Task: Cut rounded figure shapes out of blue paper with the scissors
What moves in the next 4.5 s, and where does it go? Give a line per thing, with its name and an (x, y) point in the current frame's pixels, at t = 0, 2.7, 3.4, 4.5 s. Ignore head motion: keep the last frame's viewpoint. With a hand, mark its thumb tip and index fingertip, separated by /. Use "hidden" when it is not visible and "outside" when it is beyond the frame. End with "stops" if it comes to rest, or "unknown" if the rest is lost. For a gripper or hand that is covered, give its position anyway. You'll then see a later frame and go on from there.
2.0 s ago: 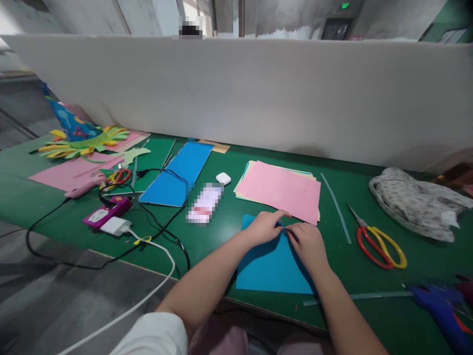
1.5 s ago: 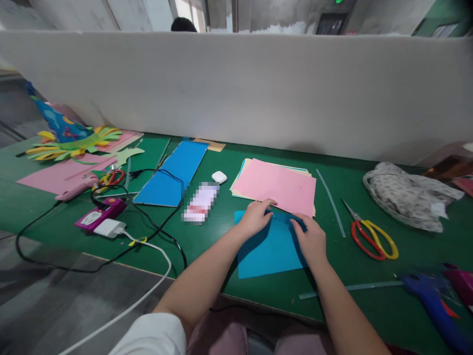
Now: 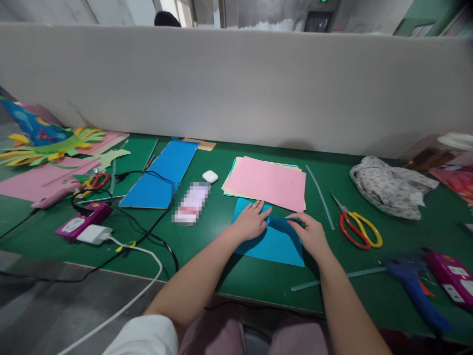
large turquoise-blue paper sheet: (269, 237) (274, 200) (271, 217) (271, 218)
left hand: (265, 221)/(270, 209) (262, 201)/(258, 187) (253, 201)/(243, 176) (269, 220)/(277, 218)

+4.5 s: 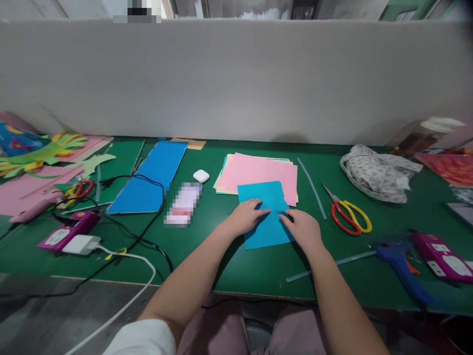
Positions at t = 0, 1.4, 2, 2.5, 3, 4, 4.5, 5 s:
large turquoise-blue paper sheet: (265, 213) (265, 213) (266, 211) (265, 209) (264, 206) (250, 217) stops
small turquoise-blue paper piece: hidden hidden (279, 222) (279, 231) (279, 224) (278, 208) (273, 206) (281, 185)
large red and yellow scissors: (345, 211) (345, 211) (345, 211) (345, 211) (345, 211) (345, 211) (342, 210) (355, 192)
left hand: (262, 215)/(270, 212) (259, 218)/(266, 215) (263, 241)/(268, 211) unknown
right hand: (281, 214)/(281, 216) (287, 215)/(284, 219) (289, 222)/(286, 226) (294, 227)/(294, 231) unknown

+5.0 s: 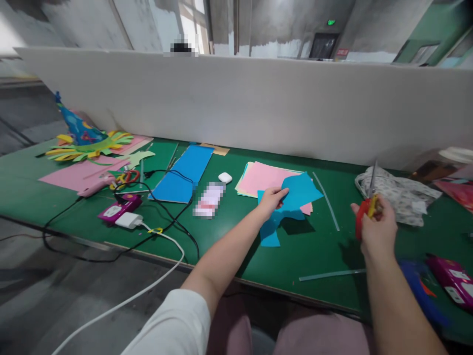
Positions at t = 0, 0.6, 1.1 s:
small turquoise-blue paper piece: (300, 191) (294, 202) (292, 198)
large red and yellow scissors: (368, 204) (333, 210) hidden
left hand: (291, 188)/(279, 197) (286, 200)/(274, 207) (284, 197)/(275, 200)
right hand: (351, 204)/(376, 196) (323, 210)/(329, 200) unknown

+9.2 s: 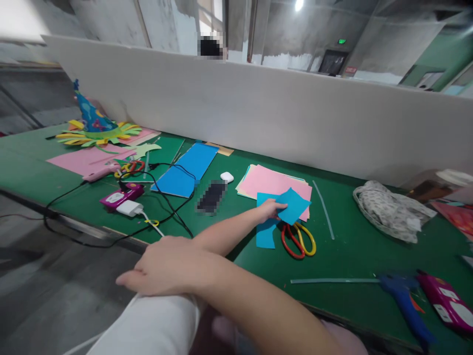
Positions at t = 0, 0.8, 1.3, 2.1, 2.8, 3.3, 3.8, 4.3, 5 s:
small turquoise-blue paper piece: (292, 206) (274, 190) (270, 194) (269, 189) (273, 193) stops
large red and yellow scissors: (296, 236) (292, 233) (296, 228) (291, 217) (292, 220) (293, 220) (291, 223) stops
left hand: (287, 205)/(286, 207) (275, 189)/(267, 197) (272, 193)/(263, 199) (271, 191)/(264, 198) (274, 196)/(265, 202) stops
right hand: (111, 300)/(141, 295) (294, 236)/(295, 228) (299, 235)/(303, 220) (283, 220)/(293, 207) (282, 221)/(291, 206) (283, 220)/(289, 206) stops

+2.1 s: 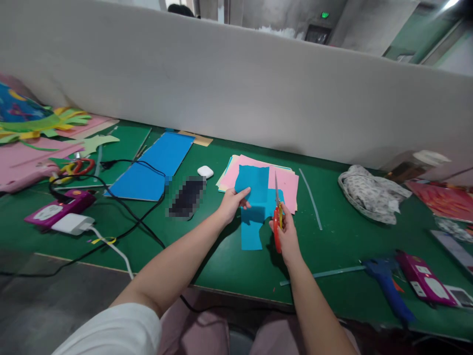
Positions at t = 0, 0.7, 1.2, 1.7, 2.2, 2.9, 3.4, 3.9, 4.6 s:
right hand: (269, 219)/(280, 202) (268, 220)/(278, 201) (269, 220)/(275, 202) (267, 220)/(272, 203) (266, 222)/(272, 203) (268, 222)/(272, 203) (270, 221)/(270, 204) stops

